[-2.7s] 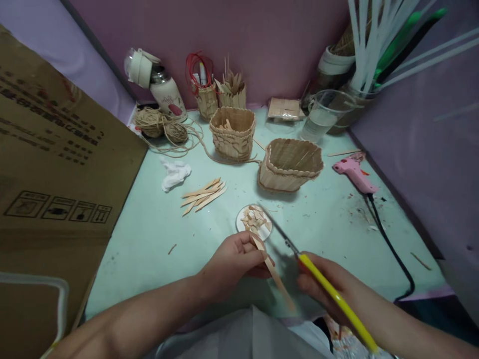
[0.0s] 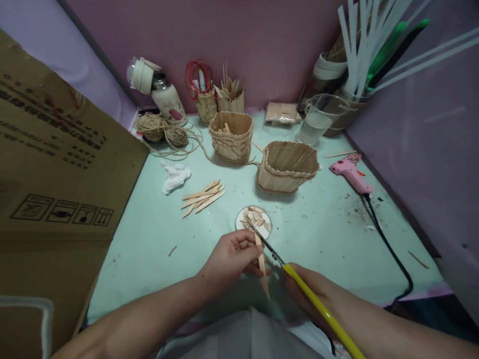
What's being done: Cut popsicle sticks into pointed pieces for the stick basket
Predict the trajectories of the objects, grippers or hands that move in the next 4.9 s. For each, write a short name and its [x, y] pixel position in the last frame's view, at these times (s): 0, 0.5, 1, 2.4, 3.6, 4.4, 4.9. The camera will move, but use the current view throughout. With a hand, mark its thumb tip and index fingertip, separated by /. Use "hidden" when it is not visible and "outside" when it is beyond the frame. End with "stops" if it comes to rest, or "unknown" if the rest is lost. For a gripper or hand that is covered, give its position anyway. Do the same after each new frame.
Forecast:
yellow and red scissors: [288, 269] [289, 269] [285, 266] [343, 159] [328, 160] [290, 252] [292, 259]
wooden popsicle stick: [262, 264] [264, 265] [264, 267] [200, 182] hidden hidden hidden
wooden popsicle stick: hidden hidden hidden hidden [219, 88] [252, 241] [256, 235]
left hand: [271, 248]/[262, 252] [271, 246]/[263, 250] [269, 248]/[265, 254] [201, 186]/[207, 178] [216, 86]/[217, 90] [251, 219]/[246, 205] [248, 212]/[243, 213]
right hand: [276, 283]/[285, 298] [277, 289]/[291, 295] [278, 285]/[288, 293] [322, 165]/[324, 163] [314, 168]/[316, 166] [274, 263]/[277, 260] [275, 272]/[274, 264]

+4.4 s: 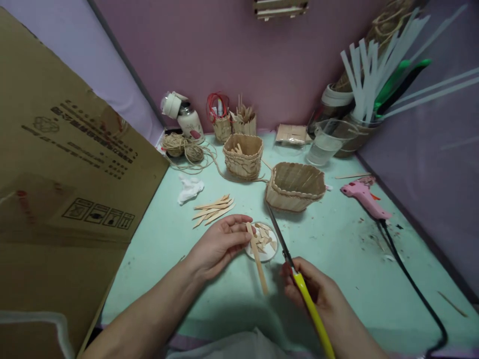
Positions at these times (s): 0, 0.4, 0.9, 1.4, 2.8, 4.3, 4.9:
yellow and red scissors: [295, 273] [296, 280] [293, 279] [289, 279] [288, 286] [327, 279] [298, 291]
wooden popsicle stick: [257, 257] [261, 251] [263, 261] [263, 266] [265, 287] [284, 319] [264, 276]
left hand: [256, 235]/[252, 221] [254, 228]/[249, 228] [264, 237]/[259, 238] [267, 244]/[262, 245] [269, 259]/[262, 262] [288, 318]/[291, 304] [273, 257]/[263, 258]
right hand: [278, 282]/[282, 281] [278, 291]/[278, 284] [285, 302]/[287, 294] [285, 304]/[289, 297] [275, 297]/[290, 322] [291, 287]/[306, 285] [294, 303]/[301, 327]

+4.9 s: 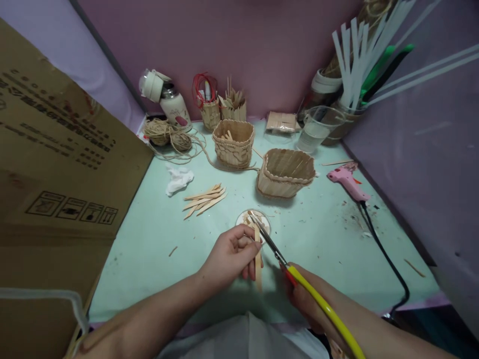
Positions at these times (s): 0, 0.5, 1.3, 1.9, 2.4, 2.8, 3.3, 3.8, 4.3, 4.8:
yellow and red scissors: [290, 270] [288, 270] [284, 269] [284, 270] [297, 256] [378, 148] [328, 165] [336, 160] stops
wooden popsicle stick: [258, 259] [260, 261] [260, 263] [262, 271] [253, 263] [216, 211] [200, 190] hidden hidden hidden
left hand: [266, 241]/[257, 243] [268, 243]/[260, 247] [267, 248]/[259, 252] [267, 253]/[261, 261] [260, 244]/[254, 250] [218, 198]/[221, 196] [197, 191]/[206, 183] [188, 168]/[192, 184] [228, 124]/[219, 127] [234, 111]/[229, 113]

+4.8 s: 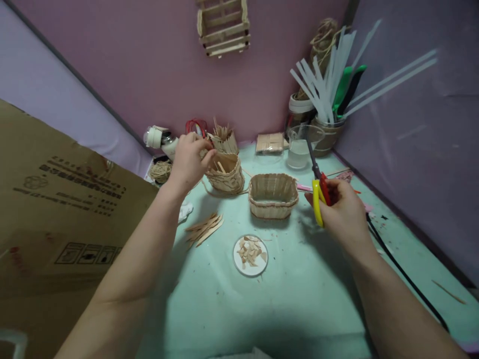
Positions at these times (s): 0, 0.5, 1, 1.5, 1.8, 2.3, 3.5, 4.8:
yellow and red scissors: [318, 178] [348, 180] [344, 176] [317, 249] [279, 293] [275, 305] [272, 306] [270, 306]
wooden popsicle stick: [209, 153] [222, 229] [226, 265] [236, 280] [236, 279] [241, 296] [250, 304] [252, 311]
left hand: [215, 151]/[212, 152] [203, 214]/[201, 213] [230, 243]/[229, 235] [239, 255]/[238, 245] [240, 254]/[239, 250] [246, 267]/[243, 265] [251, 270]/[247, 272] [252, 277]/[253, 293]
right hand: [306, 195]/[316, 184] [317, 188]/[338, 182] [318, 187]/[330, 183] [295, 264]/[305, 254] [272, 315]/[283, 318] [265, 328]/[283, 333] [258, 318]/[280, 339] [249, 311]/[276, 339]

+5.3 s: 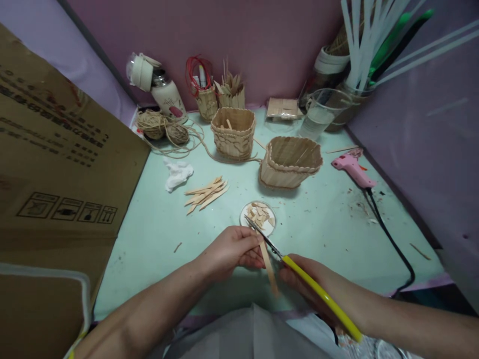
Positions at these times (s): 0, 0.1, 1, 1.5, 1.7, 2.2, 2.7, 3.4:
yellow and red scissors: [288, 261] [287, 260] [327, 244] [302, 239] [298, 249] [298, 257] [296, 261] hidden
wooden popsicle stick: [268, 264] [269, 268] [284, 250] [269, 270] [264, 249] [265, 251] [267, 258] [266, 258]
left hand: [272, 238]/[266, 250] [274, 240]/[266, 251] [276, 247]/[262, 244] [283, 251]/[276, 260] [274, 234]/[267, 240] [273, 234]/[267, 239] [277, 237]/[267, 244] [275, 237]/[268, 246]
right hand: [271, 271]/[291, 283] [272, 268]/[292, 282] [294, 252]/[310, 256] [280, 248]/[295, 251] [285, 257]/[301, 270] [291, 268]/[300, 284] [290, 276]/[299, 287] unknown

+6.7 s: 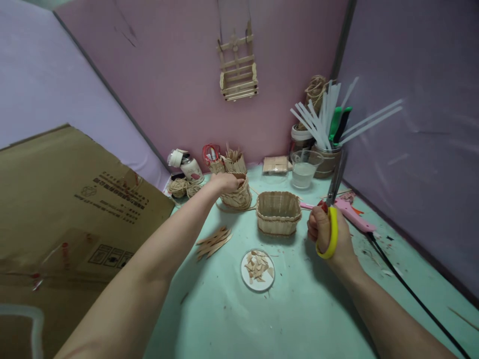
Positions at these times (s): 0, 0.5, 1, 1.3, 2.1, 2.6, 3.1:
yellow and red scissors: [330, 204] [330, 207] [308, 265] [290, 313] [282, 310] [279, 309] [286, 317]
wooden popsicle stick: hidden [225, 180] [251, 279] [256, 294] [260, 306] [263, 310] [267, 316]
left hand: [244, 183]/[238, 183] [225, 175]/[223, 171] [254, 261]/[250, 258] [259, 276]/[254, 272] [262, 282]/[256, 281] [263, 284]/[258, 285] [265, 286]/[259, 289]

